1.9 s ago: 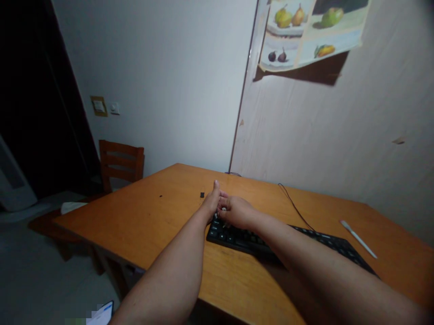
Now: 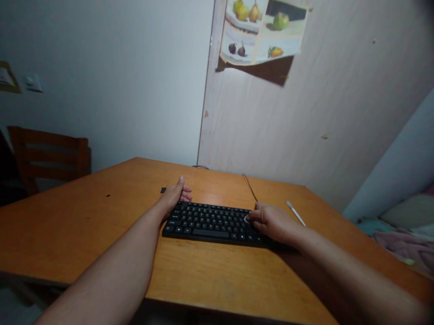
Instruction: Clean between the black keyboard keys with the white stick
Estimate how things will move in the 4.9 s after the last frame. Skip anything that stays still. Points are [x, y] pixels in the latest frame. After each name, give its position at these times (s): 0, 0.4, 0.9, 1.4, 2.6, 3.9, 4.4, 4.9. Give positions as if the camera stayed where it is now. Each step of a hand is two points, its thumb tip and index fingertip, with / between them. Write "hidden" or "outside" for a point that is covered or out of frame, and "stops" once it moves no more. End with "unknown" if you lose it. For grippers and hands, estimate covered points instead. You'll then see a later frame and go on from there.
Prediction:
small crumpled white wipe: [247, 218] [261, 220] [273, 221] [252, 216] [199, 220] [259, 226] [212, 219] [175, 222]
right hand: [256, 223]/[248, 223] [270, 226]/[262, 225] [282, 228]/[273, 226] [261, 217]/[254, 218] [208, 224]/[201, 224] [271, 232]/[262, 233] [221, 222]/[213, 222] [182, 224]/[177, 225]

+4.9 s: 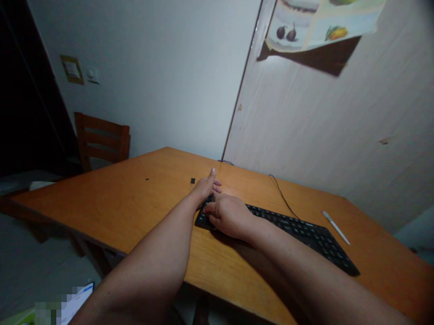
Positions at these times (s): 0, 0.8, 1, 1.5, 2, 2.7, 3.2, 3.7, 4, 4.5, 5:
small crumpled white wipe: [205, 212] [247, 226] [257, 227] [279, 234] [303, 239] [217, 220] [206, 222] [242, 231] [259, 236] [278, 243] [304, 244]
right hand: [212, 215]/[207, 216] [259, 233]/[251, 233] [271, 237]/[262, 236] [292, 243]/[282, 242] [318, 249]/[305, 246] [225, 223]/[219, 222] [213, 226]/[212, 227] [250, 238]/[248, 242] [268, 245]/[262, 245] [288, 252]/[286, 257] [315, 247]/[312, 253]

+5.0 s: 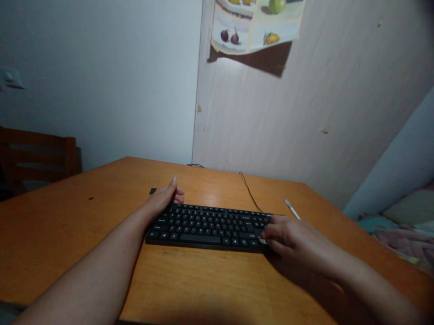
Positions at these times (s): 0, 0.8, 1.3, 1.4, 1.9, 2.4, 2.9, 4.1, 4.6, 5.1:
small crumpled white wipe: [262, 238] [254, 212] [254, 222] [256, 230] [259, 218] [258, 224] [272, 252] [277, 250] [266, 215] [277, 234]
right hand: [271, 239]/[268, 246] [257, 212]/[254, 215] [260, 227]/[258, 231] [263, 236]/[262, 241] [264, 219]/[260, 221] [266, 226]/[261, 227] [282, 254]/[276, 259] [290, 254]/[283, 257] [270, 214]/[266, 214] [285, 243]/[282, 246]

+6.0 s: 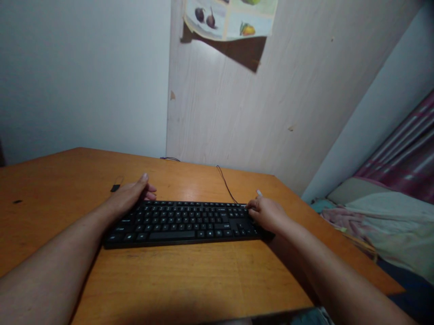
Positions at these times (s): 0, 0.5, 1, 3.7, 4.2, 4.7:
small crumpled white wipe: [249, 209] [260, 232] [252, 206] [281, 232] [259, 204] hidden
left hand: [148, 177]/[155, 193] [149, 176]/[155, 193] [148, 177]/[155, 193] [140, 173]/[147, 189] [134, 185]/[135, 200] [152, 220]/[141, 217]
right hand: [252, 211]/[247, 210] [269, 240]/[262, 240] [256, 207]/[252, 207] [283, 233]/[277, 230] [258, 206]/[256, 205] [269, 228]/[271, 232]

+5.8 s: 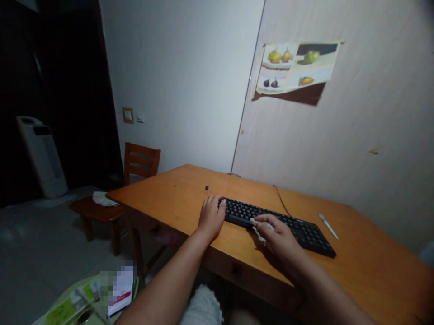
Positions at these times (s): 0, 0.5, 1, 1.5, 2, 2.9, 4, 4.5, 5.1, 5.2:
small crumpled white wipe: [258, 229] [252, 233] [239, 218] [248, 212] [233, 196] [229, 197] [233, 198] [229, 201] stops
black keycap: [207, 188] [207, 188] [207, 188] hidden hidden hidden hidden [219, 198] stops
left hand: [225, 202]/[225, 200] [249, 226]/[247, 229] [238, 218]/[238, 212] [215, 179]/[215, 184] [218, 192]/[215, 195] unknown
right hand: [259, 223]/[257, 223] [250, 225]/[250, 221] [242, 225]/[236, 220] [244, 202]/[243, 207] [228, 191]/[229, 194] [225, 194]/[226, 196] [227, 194]/[229, 195] [222, 197]/[224, 198] stops

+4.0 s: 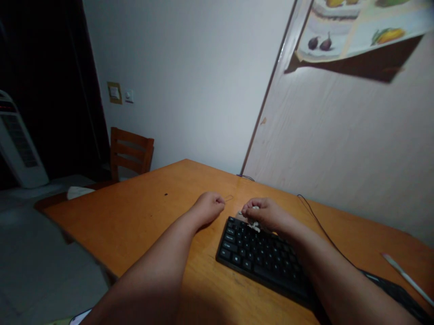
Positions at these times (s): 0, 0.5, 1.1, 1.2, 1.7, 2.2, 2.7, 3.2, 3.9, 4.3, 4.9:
small crumpled white wipe: [252, 221] [246, 225] [246, 227] [246, 228] [245, 224] [250, 225] [248, 225] [251, 226] [250, 225] [254, 229] [254, 225]
left hand: [222, 208]/[224, 209] [228, 223]/[230, 220] stops
right hand: [244, 213]/[245, 215] [235, 218]/[237, 220] [235, 219]/[236, 220] [234, 219]/[235, 220] [234, 221]/[235, 219] [235, 221]/[236, 218] [236, 221]/[238, 218] [237, 221]/[239, 218] [237, 221]/[238, 218] [237, 220]/[239, 219] [240, 218]/[242, 217]

